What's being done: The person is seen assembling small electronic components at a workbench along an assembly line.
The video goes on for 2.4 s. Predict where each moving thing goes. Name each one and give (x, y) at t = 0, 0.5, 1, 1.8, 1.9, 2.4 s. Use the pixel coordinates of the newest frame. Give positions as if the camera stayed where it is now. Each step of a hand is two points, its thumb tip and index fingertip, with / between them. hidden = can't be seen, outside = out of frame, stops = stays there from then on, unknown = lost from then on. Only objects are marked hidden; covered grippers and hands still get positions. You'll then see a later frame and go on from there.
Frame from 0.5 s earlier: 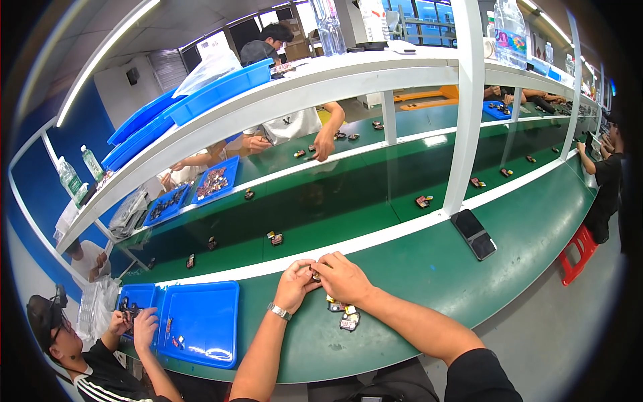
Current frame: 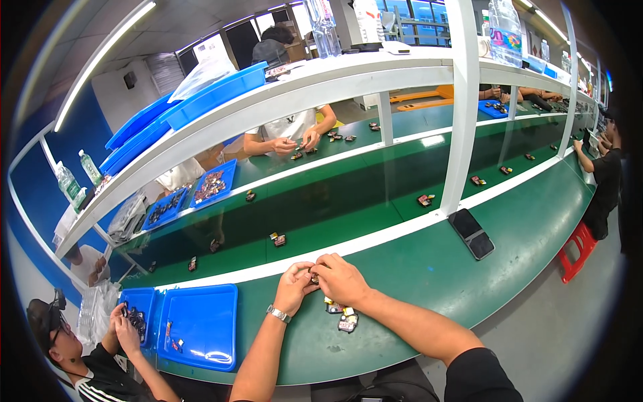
small black electronic module with yellow connector: (314, 278) (314, 279) (312, 278) (320, 267) (324, 262) (349, 226)
left hand: (310, 274)/(312, 265) (310, 274)/(312, 265) (307, 274)/(310, 265) (302, 269)/(302, 260) (298, 267)/(297, 258) (293, 266)/(294, 262)
right hand: (321, 278)/(318, 272) (321, 278)/(318, 272) (319, 279)/(320, 275) (321, 271)/(320, 259) (324, 264)/(324, 253) (311, 242)/(319, 219)

